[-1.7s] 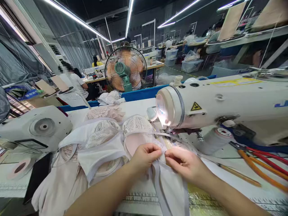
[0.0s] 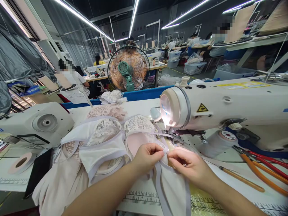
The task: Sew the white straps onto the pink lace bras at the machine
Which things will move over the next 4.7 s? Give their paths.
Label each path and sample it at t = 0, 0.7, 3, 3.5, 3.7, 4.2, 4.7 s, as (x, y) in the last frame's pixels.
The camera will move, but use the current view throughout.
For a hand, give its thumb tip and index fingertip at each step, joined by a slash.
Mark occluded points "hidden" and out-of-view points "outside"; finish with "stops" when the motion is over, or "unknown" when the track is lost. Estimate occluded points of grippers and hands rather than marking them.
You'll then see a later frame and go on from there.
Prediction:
left hand: (166, 154)/(165, 155) (166, 155)/(165, 156) (167, 157)/(165, 161) (167, 157)/(164, 160) (167, 157)/(165, 160) (167, 157)/(165, 161) (168, 157)/(167, 160)

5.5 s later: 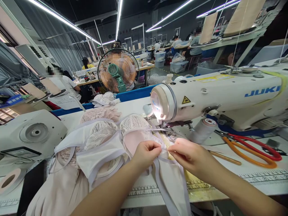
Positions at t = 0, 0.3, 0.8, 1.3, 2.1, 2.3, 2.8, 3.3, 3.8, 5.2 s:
pink lace bra with white band: (153, 152) (152, 151) (152, 150) (153, 148) (150, 148) stops
left hand: (163, 149)/(163, 153) (162, 149)/(162, 152) (150, 148)/(151, 152) (154, 147)/(155, 147) (160, 148)/(157, 147) (160, 150)/(156, 149) (159, 151)/(159, 150) (160, 147)/(157, 149) (158, 147)/(157, 148) (156, 147)/(157, 148)
right hand: (172, 151)/(168, 155) (172, 151)/(169, 156) (160, 147)/(158, 149) (160, 145)/(158, 148) (164, 145)/(158, 144) (164, 146)/(157, 146) (165, 144)/(158, 144) (165, 144)/(158, 144) (161, 144)/(163, 152) (160, 144)/(164, 155)

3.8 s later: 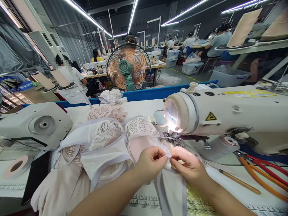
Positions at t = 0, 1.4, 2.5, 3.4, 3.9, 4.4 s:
pink lace bra with white band: (155, 156) (155, 157) (156, 158) (162, 162) stops
left hand: (167, 159)/(166, 160) (164, 159)/(166, 161) (165, 159)/(165, 162) (173, 169)/(170, 163) (170, 166)/(169, 165) (168, 165)/(169, 166)
right hand: (170, 156)/(172, 165) (169, 157)/(173, 169) (170, 160)/(171, 154) (173, 156)/(174, 163) (175, 154)/(177, 160) (189, 151)/(180, 156)

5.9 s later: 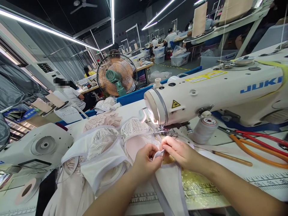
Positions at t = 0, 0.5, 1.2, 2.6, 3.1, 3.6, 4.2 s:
pink lace bra with white band: (153, 155) (152, 155) (152, 155) (156, 150) stops
left hand: (161, 157)/(159, 155) (157, 154)/(160, 158) stops
right hand: (163, 144)/(164, 151) (165, 145)/(167, 150) (167, 146)/(166, 151) (172, 155)/(170, 161) stops

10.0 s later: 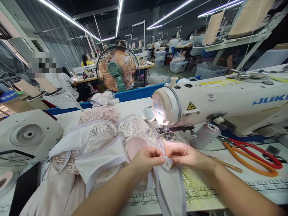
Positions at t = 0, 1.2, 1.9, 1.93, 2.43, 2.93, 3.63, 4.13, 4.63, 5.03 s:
pink lace bra with white band: (152, 156) (151, 156) (153, 156) (153, 156) (154, 156) (155, 159) (154, 161) stops
right hand: (169, 159)/(168, 164) (168, 159)/(169, 164) (163, 154)/(165, 156) (163, 154)/(164, 155) (172, 152)/(163, 151) (171, 159)/(166, 163) unknown

